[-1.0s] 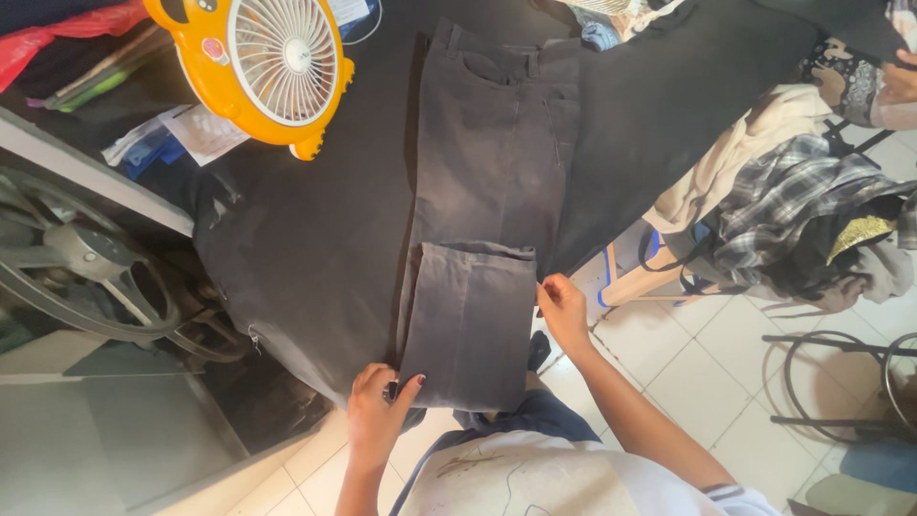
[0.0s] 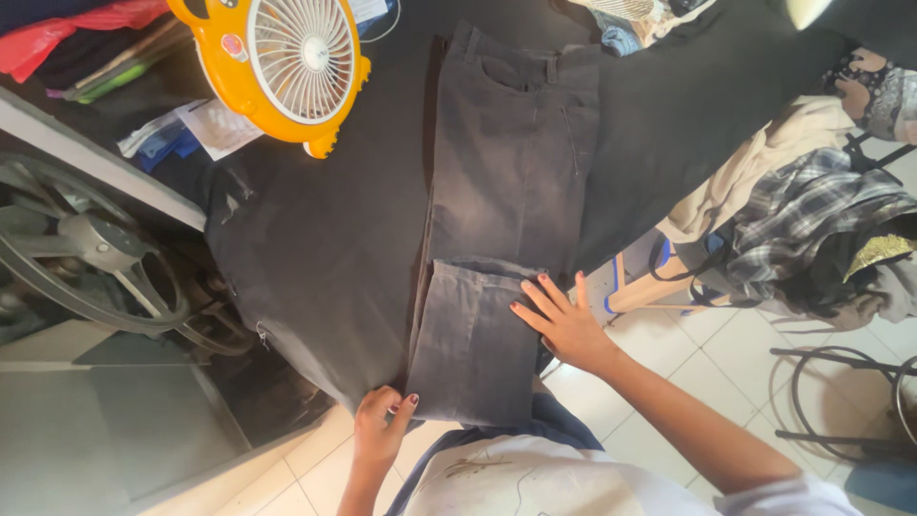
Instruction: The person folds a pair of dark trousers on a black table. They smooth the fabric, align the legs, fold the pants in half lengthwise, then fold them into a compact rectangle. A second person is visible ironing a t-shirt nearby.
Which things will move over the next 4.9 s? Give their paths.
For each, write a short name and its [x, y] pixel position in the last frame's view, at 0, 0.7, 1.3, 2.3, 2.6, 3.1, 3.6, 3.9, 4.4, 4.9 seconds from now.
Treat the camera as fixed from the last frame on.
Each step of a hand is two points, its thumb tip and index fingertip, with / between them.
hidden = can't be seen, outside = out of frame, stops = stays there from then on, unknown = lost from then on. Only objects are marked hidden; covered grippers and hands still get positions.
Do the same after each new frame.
dark gray trousers: [504, 236] [509, 199] [518, 147] [518, 148] [526, 144] [530, 150] [535, 153] [520, 147] [524, 132] [524, 132]
left hand: [414, 400]/[400, 411] [434, 250]/[419, 266] [456, 89]/[465, 100] [468, 201]/[449, 206] [463, 186]/[445, 183] [440, 207]/[428, 204] [450, 188]/[421, 185] [518, 184]/[473, 178] [544, 173]/[499, 161] [569, 189]/[535, 161]
right hand: [548, 337]/[516, 308] [532, 316]/[513, 291] [561, 185]/[571, 203] [565, 94]/[563, 84] [563, 82]/[561, 72] [551, 64]/[550, 54] [530, 79]/[535, 68] [508, 90]/[509, 82] [511, 154]/[490, 133] [474, 122]/[452, 81]

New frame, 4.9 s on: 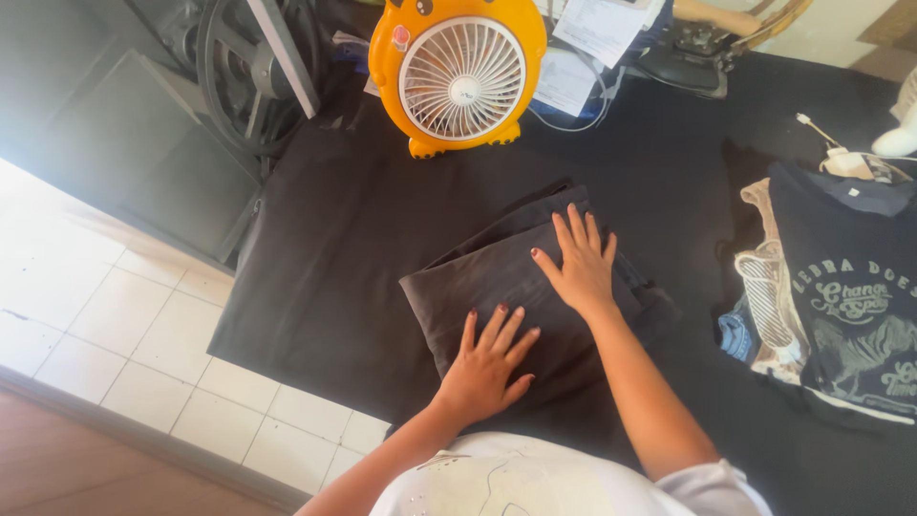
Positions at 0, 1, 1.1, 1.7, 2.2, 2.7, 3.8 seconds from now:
dark gray trousers: [530, 294] [530, 294] [530, 294] [530, 294] [525, 297] [541, 383] [787, 495]
left hand: [532, 378]/[533, 327] [516, 382]/[525, 349] [498, 358]/[497, 322] [486, 344]/[473, 301] [481, 358]/[478, 306] [485, 395]/[513, 359] [660, 468]/[695, 432]
right hand: [529, 248]/[554, 206] [587, 273]/[617, 239] [547, 304]/[570, 265] [563, 268]/[603, 238] [571, 248]/[617, 249] [627, 426]/[661, 454] [789, 467]/[851, 473]

